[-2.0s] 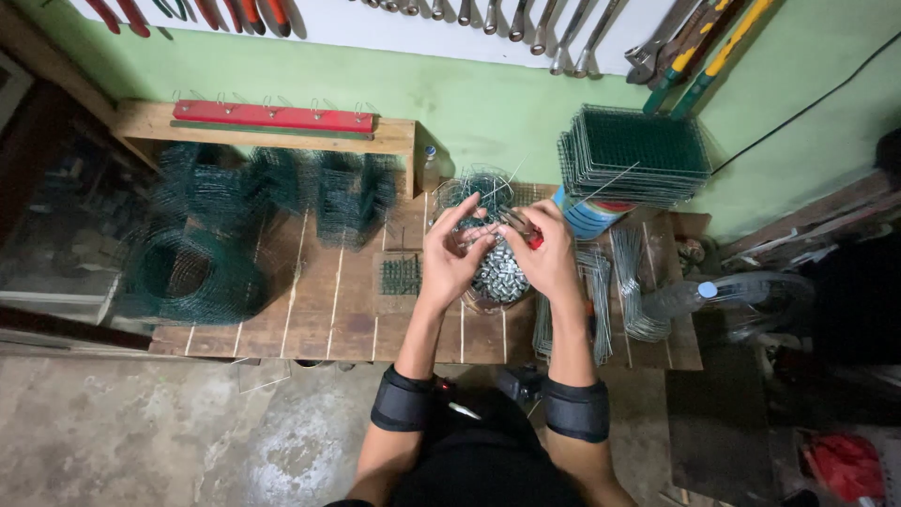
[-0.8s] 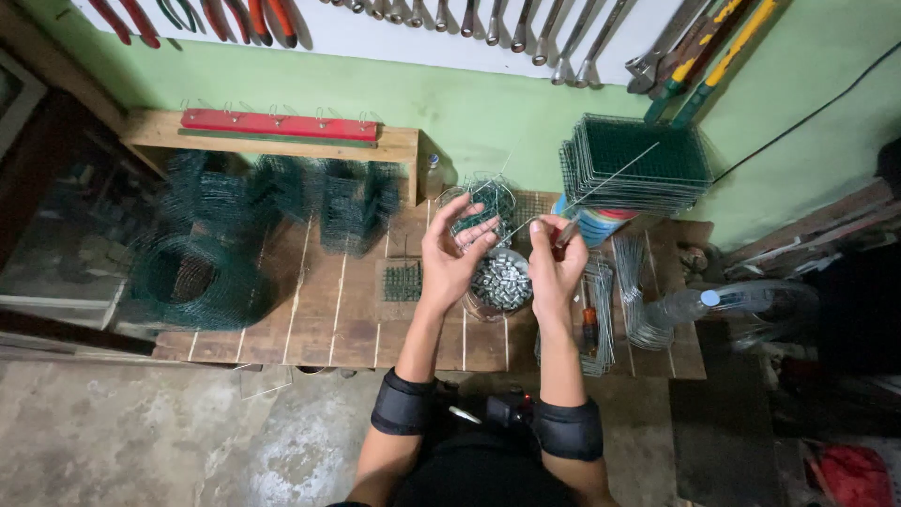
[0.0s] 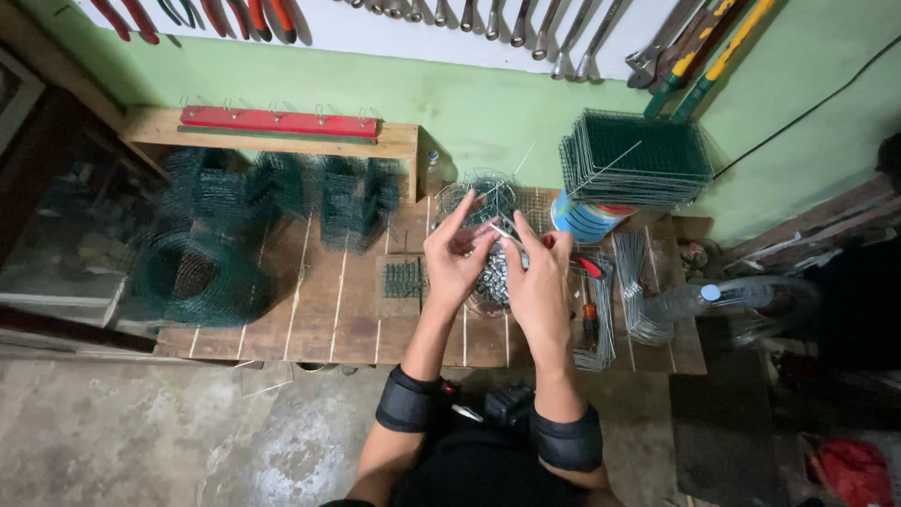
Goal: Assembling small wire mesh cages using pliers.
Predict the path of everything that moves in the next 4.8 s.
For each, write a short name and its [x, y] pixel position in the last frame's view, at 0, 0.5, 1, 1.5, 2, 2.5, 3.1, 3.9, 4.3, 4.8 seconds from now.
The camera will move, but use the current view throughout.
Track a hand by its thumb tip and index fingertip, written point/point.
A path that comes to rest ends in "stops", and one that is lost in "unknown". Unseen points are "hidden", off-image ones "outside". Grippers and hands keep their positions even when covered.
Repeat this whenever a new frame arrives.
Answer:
red-handled pliers: [527, 241] [524, 239] [521, 236] [526, 234] [520, 232] [519, 232] [530, 233] [568, 234] [577, 262] [590, 305]
thin bent metal wire: [493, 225] [492, 225] [493, 226] [499, 225] [494, 220] [491, 219] [500, 223] [506, 243] [502, 234] [520, 238]
left hand: [491, 234]/[471, 188] [494, 233]/[478, 194] [493, 234]/[479, 194] [494, 234]/[459, 185] [495, 238]/[479, 192] [499, 234]/[484, 198] [494, 233]/[467, 194] [496, 241]/[462, 182] [491, 240]/[464, 191] [511, 244]/[468, 192]
right hand: [507, 243]/[519, 212] [507, 237]/[517, 212] [508, 238]/[514, 217] [511, 235]/[534, 216] [500, 227]/[519, 221] [503, 225]/[515, 215] [502, 223]/[518, 212] [539, 225]/[536, 223] [591, 233]/[606, 210] [586, 282]/[584, 294]

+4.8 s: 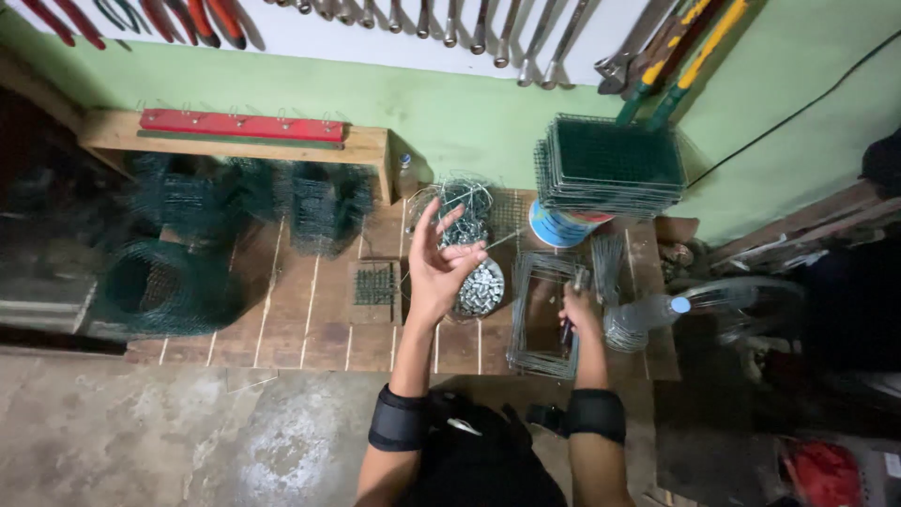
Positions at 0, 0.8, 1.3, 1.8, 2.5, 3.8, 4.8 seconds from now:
red-handled pliers: [572, 307] [529, 299] [545, 318] stops
thin bent metal wire: [487, 248] [485, 240] [423, 228] [352, 219] [381, 214] [529, 258] [506, 261]
left hand: [478, 254]/[434, 200] [487, 244]/[469, 222] [427, 232]/[412, 221] [363, 224]/[343, 212] [379, 216]/[366, 191] [530, 248]/[537, 248] [512, 251]/[510, 234]
right hand: [567, 283]/[566, 295] [518, 299]/[528, 303] [495, 263]/[496, 253] [470, 278]/[468, 272] [451, 240]/[454, 231] [570, 234]/[552, 234] [550, 308]/[554, 304]

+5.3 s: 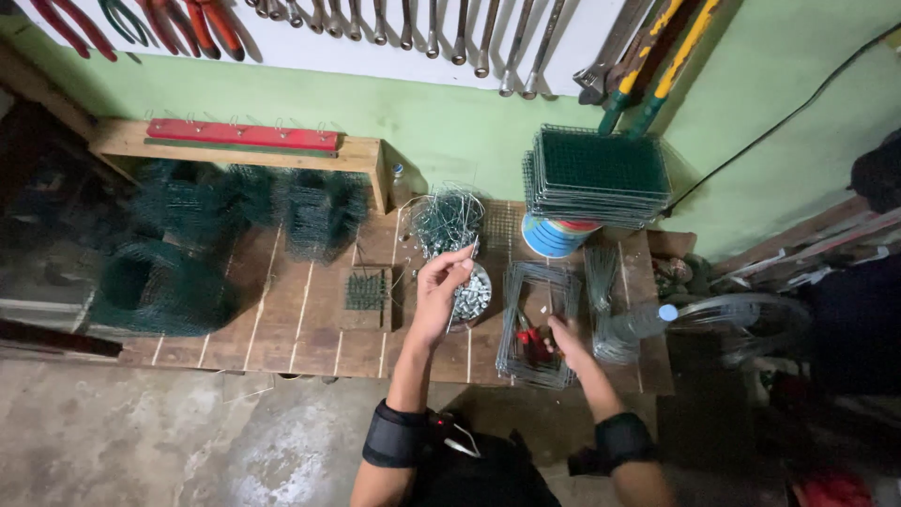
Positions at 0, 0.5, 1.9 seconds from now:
thin bent metal wire: [462, 275] [439, 259] [424, 269]
orange and black handled screwdriver: [553, 335] [542, 314] [520, 287]
left hand: [468, 264]/[472, 247] [443, 256]/[452, 239] [433, 270]/[442, 241]
right hand: [550, 316]/[548, 320] [538, 298]/[529, 279] [514, 301]/[503, 268]

